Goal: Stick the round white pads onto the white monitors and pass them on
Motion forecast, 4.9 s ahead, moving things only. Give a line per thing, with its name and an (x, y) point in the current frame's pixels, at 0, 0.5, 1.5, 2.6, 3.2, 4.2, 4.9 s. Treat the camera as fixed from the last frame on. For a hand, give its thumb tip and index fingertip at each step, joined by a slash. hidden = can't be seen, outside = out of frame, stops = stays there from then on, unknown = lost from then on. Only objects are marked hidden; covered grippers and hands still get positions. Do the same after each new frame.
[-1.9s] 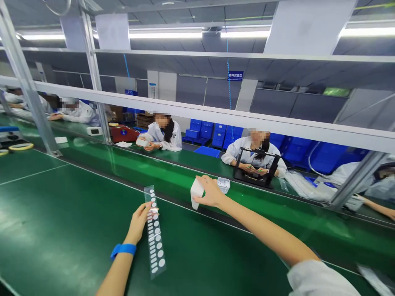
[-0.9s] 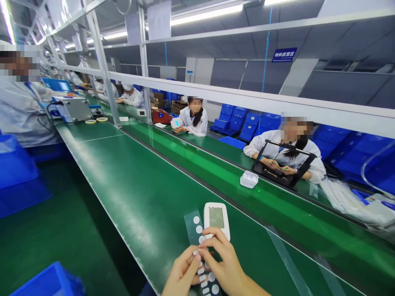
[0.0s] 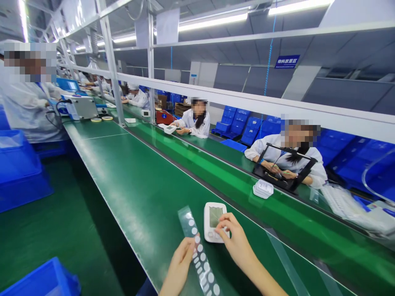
clear strip of round white pads: (198, 252) (198, 251) (201, 256) (203, 258) (199, 258) (203, 261) (203, 260)
left hand: (195, 244)/(200, 245) (197, 249)/(202, 255) (197, 247)/(202, 255) (205, 253)/(205, 255) (196, 245)/(201, 250) (192, 242)/(198, 246) (192, 243)/(197, 246)
right hand: (216, 230)/(216, 237) (213, 232)/(213, 237) (212, 232)/(213, 236) (202, 248)/(198, 251) (201, 259)/(194, 262) (224, 232)/(226, 237) (224, 231)/(227, 236)

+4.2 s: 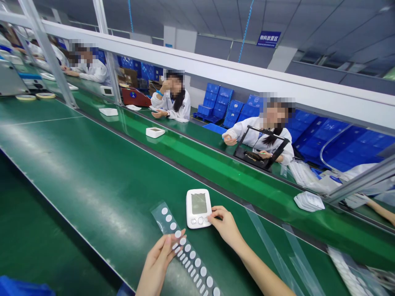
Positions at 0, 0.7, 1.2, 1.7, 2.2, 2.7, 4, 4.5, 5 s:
white monitor with screen: (199, 208) (199, 208) (199, 208) (199, 208) (199, 208) (199, 208) (235, 160) (252, 151) (252, 151)
white monitor with screen: (155, 132) (155, 132) (155, 132) (155, 132) (155, 132) (155, 132) (155, 132) (181, 143) (188, 175)
right hand: (207, 216)/(210, 221) (207, 216)/(210, 220) (208, 218)/(209, 220) (207, 218)/(208, 220) (206, 218)/(209, 218) (207, 216)/(210, 207) (233, 160)/(238, 158) (197, 151)/(203, 151) unknown

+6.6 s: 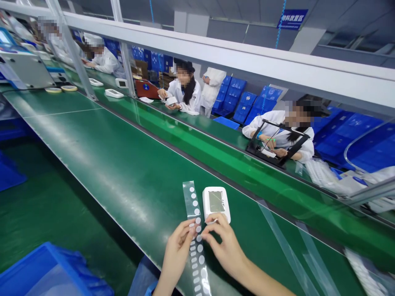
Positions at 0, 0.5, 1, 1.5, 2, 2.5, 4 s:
right hand: (205, 230)/(203, 234) (214, 217)/(215, 221) (214, 217)/(214, 221) (214, 216)/(215, 220) (215, 218)/(214, 220) (214, 214)/(215, 217) (214, 217)/(215, 220)

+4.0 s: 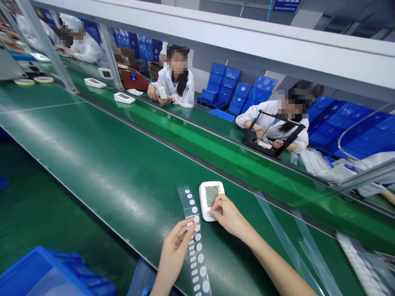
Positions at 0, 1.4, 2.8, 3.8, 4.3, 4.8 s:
clear strip of round white pads: (195, 240) (201, 247) (198, 239) (199, 242) (202, 245) (203, 242)
left hand: (195, 227)/(196, 221) (202, 231)/(200, 229) (193, 226)/(193, 220) (195, 227)/(195, 222) (201, 228)/(200, 225) (201, 226)/(202, 226)
right hand: (211, 212)/(212, 215) (199, 222)/(197, 226) (223, 209)/(224, 214) (224, 208)/(225, 202) (230, 203)/(225, 196) (223, 195)/(222, 186)

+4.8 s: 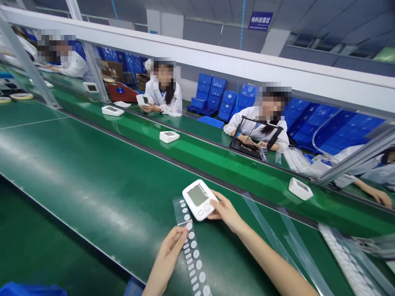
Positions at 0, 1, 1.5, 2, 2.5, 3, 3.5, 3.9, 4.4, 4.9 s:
clear strip of round white pads: (191, 247) hidden hidden (158, 220) (180, 254) (192, 264) (189, 260) (183, 255) stops
white monitor with screen: (201, 200) (238, 151) (240, 146) (240, 146) (240, 146) hidden hidden hidden hidden hidden
white monitor with screen: (169, 136) (169, 136) (169, 136) (181, 152) (199, 223) (201, 215) stops
right hand: (210, 199)/(209, 190) (227, 151)/(229, 146) unknown

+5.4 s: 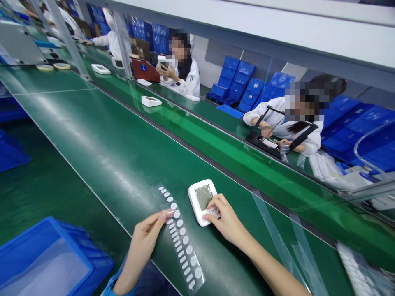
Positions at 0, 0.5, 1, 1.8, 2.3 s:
clear strip of round white pads: (180, 237) (190, 239) (195, 239) (176, 228) (179, 230)
left hand: (167, 213)/(173, 214) (181, 219)/(189, 218) (188, 229)/(191, 219) (165, 212)/(167, 211) (167, 214)/(169, 213)
right hand: (206, 216)/(207, 212) (216, 196)/(216, 186) (197, 225)/(193, 225) (213, 211)/(213, 216) (212, 213)/(213, 220)

